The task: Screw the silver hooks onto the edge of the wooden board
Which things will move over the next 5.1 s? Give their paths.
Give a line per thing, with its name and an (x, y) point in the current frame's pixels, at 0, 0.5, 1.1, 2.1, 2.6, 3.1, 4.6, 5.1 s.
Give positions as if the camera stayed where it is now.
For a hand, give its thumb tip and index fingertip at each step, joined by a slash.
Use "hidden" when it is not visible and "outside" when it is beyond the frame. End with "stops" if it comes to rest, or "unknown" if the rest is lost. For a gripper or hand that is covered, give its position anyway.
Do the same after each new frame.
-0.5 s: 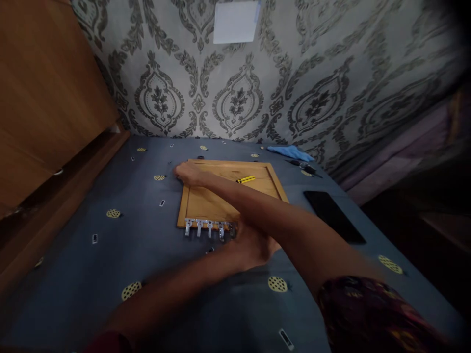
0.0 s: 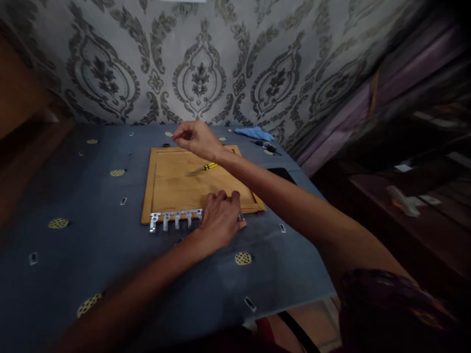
small screw: (174, 139) (205, 169) (243, 206) (241, 206) stops
right hand: (177, 140)/(172, 140) (249, 200)/(249, 194) (245, 209)/(241, 199) (241, 206)/(239, 200) (245, 208)/(243, 206) (247, 211)/(240, 207) (244, 215)/(237, 209) (243, 217)/(237, 210)

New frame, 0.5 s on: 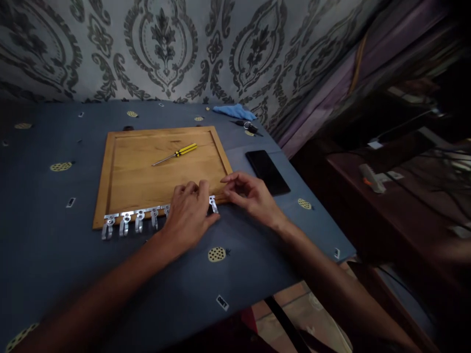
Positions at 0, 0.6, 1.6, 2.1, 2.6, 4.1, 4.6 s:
small screw: (168, 156) (216, 197) stops
right hand: (221, 190)/(222, 183) (218, 200)/(213, 189) (213, 197)/(211, 190) (218, 199)/(216, 197) (220, 202)/(213, 198) (217, 206)/(211, 200) (217, 208)/(210, 201)

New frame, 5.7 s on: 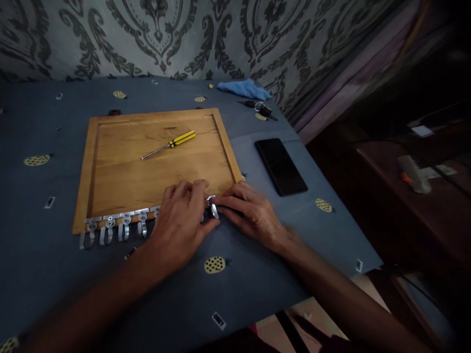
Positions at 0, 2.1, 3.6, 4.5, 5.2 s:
yellow and black screwdriver: (171, 144) (171, 144) (171, 144) (240, 156) (258, 193)
right hand: (218, 207)/(210, 202) (227, 215)/(210, 204) unknown

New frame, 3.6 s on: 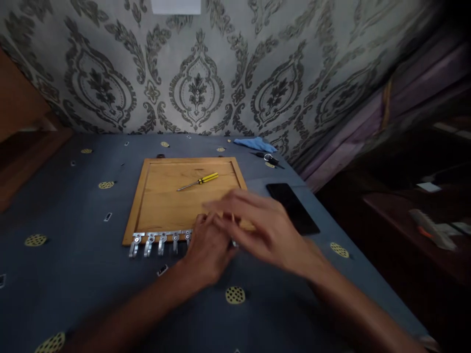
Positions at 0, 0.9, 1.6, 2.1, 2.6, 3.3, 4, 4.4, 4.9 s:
yellow and black screwdriver: (200, 181) (258, 197) (273, 224) (273, 221) (273, 221) (254, 212) (252, 215) (249, 216) (256, 215)

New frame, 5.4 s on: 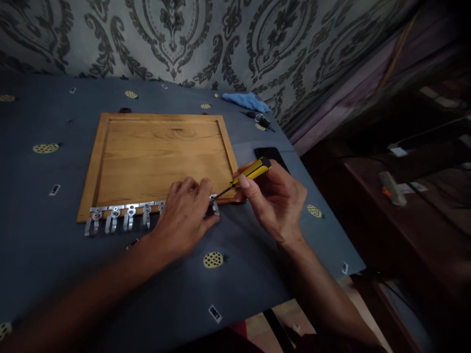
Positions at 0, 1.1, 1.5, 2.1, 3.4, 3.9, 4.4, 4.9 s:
right hand: (236, 175)/(236, 179) (233, 179)/(239, 182) (232, 181)/(239, 183) (230, 184)/(238, 187) (232, 183)/(251, 178) (236, 184)/(242, 185) (233, 188)/(240, 184) (242, 181)/(240, 178)

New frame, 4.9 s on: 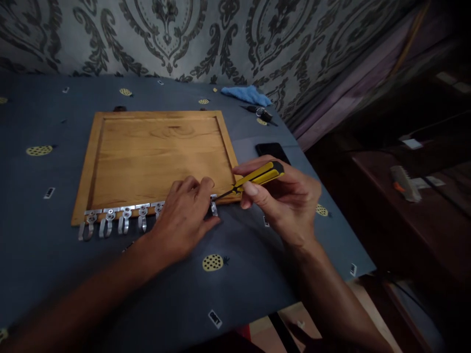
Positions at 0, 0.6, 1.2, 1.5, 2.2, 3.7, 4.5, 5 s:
yellow and black screwdriver: (245, 182) (241, 188) (247, 184) (245, 183) (244, 187) (246, 184) (240, 184) (227, 183)
right hand: (238, 181)/(237, 178) (229, 190)/(241, 191) (241, 178)/(250, 181) (236, 180)/(246, 182) (236, 188)/(242, 188) (234, 185)/(246, 187) (231, 189)/(234, 187) (215, 192)/(212, 184)

